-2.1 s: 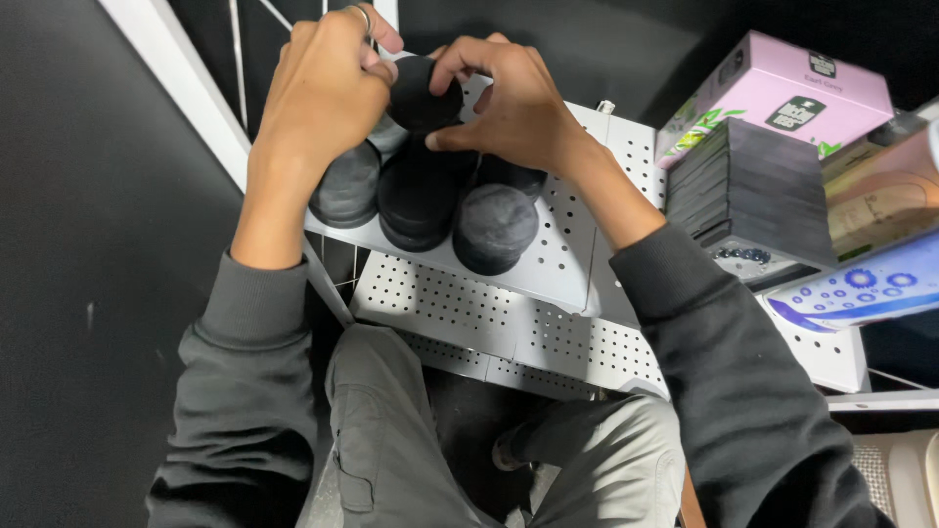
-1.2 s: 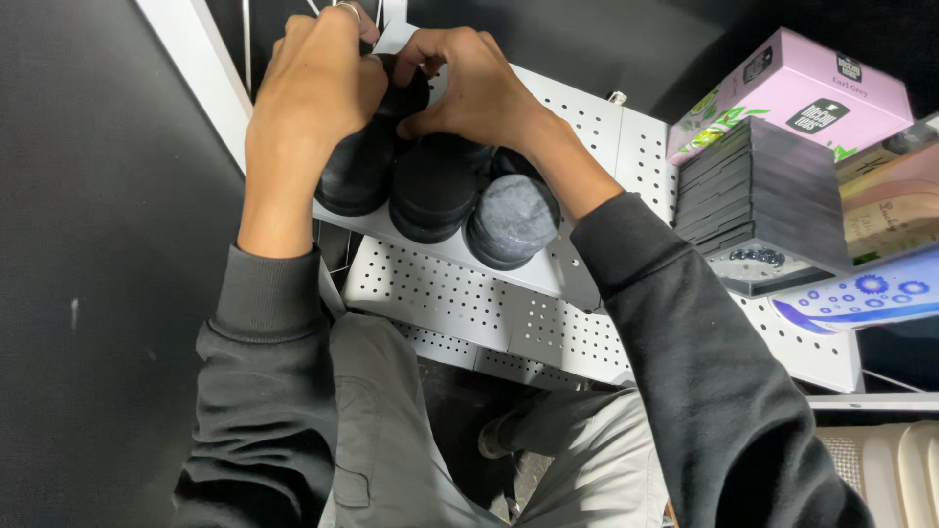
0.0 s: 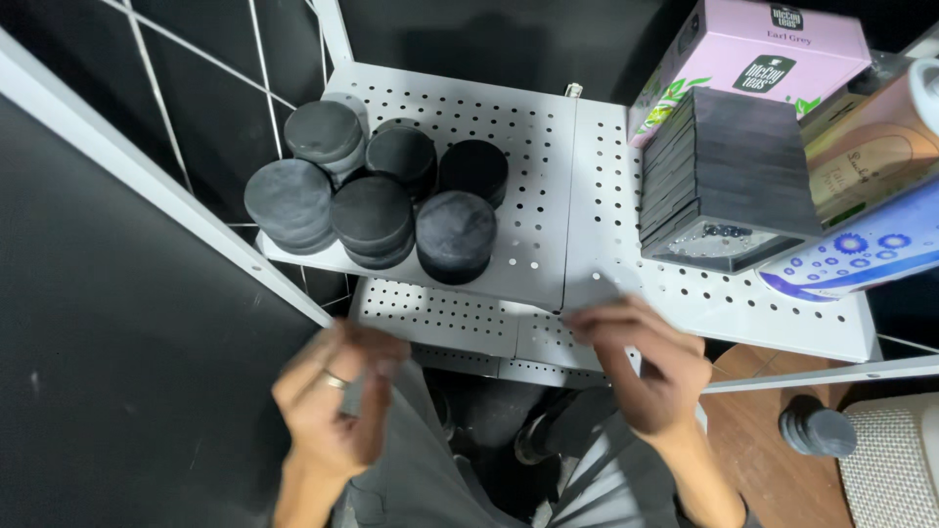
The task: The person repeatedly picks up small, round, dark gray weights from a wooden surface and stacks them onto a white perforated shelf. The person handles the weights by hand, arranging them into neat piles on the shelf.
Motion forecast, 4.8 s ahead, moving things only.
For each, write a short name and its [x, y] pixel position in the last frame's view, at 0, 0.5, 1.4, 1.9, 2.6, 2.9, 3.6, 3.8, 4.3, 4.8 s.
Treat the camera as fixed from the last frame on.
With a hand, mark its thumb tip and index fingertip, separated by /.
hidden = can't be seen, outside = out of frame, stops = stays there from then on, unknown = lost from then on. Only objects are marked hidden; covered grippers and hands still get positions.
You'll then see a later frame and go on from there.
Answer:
round dark gray weight: [830, 433] [830, 433] [830, 433] [830, 433] [809, 424] [809, 440] [683, 389] [591, 329] [393, 128] [373, 125]
left hand: [372, 354]/[403, 352] [406, 388]/[407, 359] [416, 409]/[408, 370] [694, 495]/[709, 492] [768, 441]/[770, 400] [784, 443]/[773, 416] [654, 402]/[643, 368] [561, 343]/[554, 299] [333, 125]/[354, 109] [302, 112]/[336, 107]
right hand: [595, 328]/[577, 342] [631, 414]/[627, 397] [639, 431]/[673, 399] [721, 456]/[722, 442] [800, 440]/[836, 442] [800, 453]/[833, 452] [687, 437]/[728, 373] [592, 379]/[612, 307] [417, 184]/[395, 119] [398, 164]/[380, 120]

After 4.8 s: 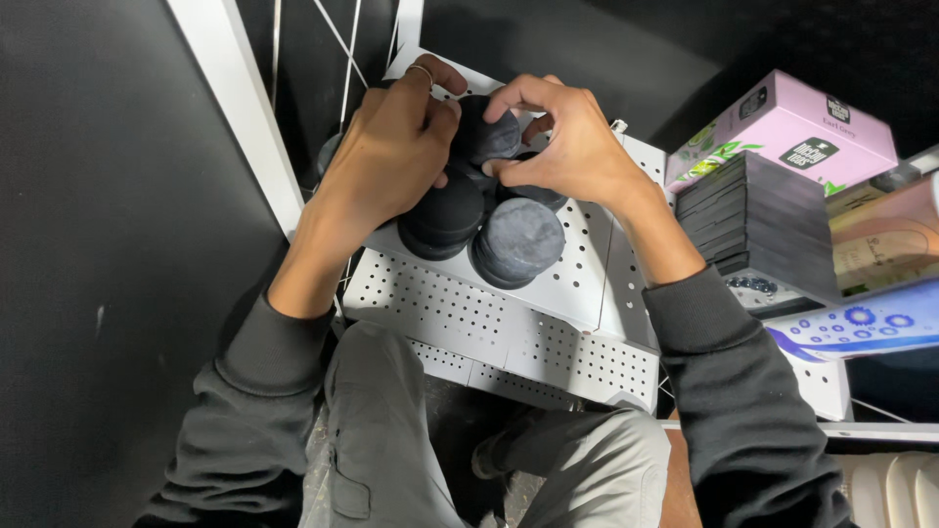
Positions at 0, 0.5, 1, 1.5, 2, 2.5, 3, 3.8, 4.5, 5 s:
left hand: [440, 103]/[461, 104] [436, 115]/[463, 115] [443, 114]/[470, 128] [456, 138]/[478, 138] [449, 336]/[473, 341] [398, 380]/[400, 343] [398, 336]/[389, 339] [396, 362]/[392, 345] [701, 525]/[718, 506] [718, 508]/[720, 457]
right hand: [494, 171]/[489, 125] [489, 178]/[480, 134] [486, 181]/[477, 139] [510, 157]/[493, 120] [655, 347]/[641, 343] [607, 438]/[611, 410] [608, 416]/[608, 399] [620, 435]/[618, 421] [719, 512]/[740, 502] [756, 488]/[775, 489]

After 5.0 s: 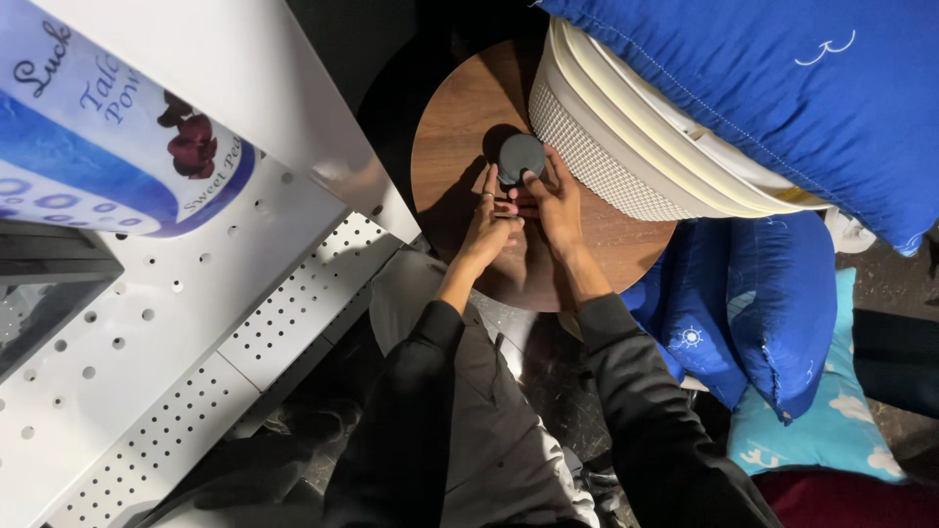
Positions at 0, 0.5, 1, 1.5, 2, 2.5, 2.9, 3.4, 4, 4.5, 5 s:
round dark gray weight: [521, 155] [517, 202] [342, 426] outside outside outside outside outside outside outside outside
left hand: [522, 221]/[492, 169] [515, 214]/[492, 200] [361, 419]/[356, 396] outside outside outside outside outside outside outside outside
right hand: [525, 170]/[544, 141] [531, 219]/[540, 186] [390, 461]/[358, 387] outside outside outside outside outside outside outside outside

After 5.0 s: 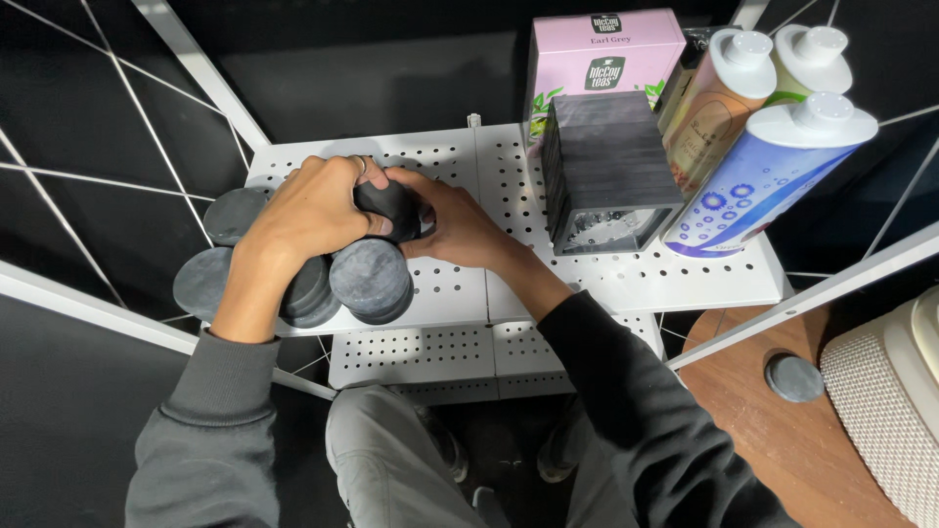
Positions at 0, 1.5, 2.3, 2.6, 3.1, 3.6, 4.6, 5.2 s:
round dark gray weight: [797, 378] [797, 378] [797, 378] [797, 378] [797, 378] [795, 370] [680, 381] [342, 343]
left hand: [383, 223]/[385, 190] [386, 225]/[380, 191] [385, 217]/[384, 186] [452, 302]/[458, 313] [686, 434]/[691, 431] [742, 424]/[733, 377] [659, 405]/[654, 401] [366, 353]/[373, 365]
right hand: [385, 256]/[382, 167] [392, 259]/[388, 173] [424, 254]/[412, 170] [500, 291]/[489, 267] [690, 413]/[684, 423] [778, 392]/[813, 391] [685, 427]/[705, 378] [370, 386]/[351, 331]

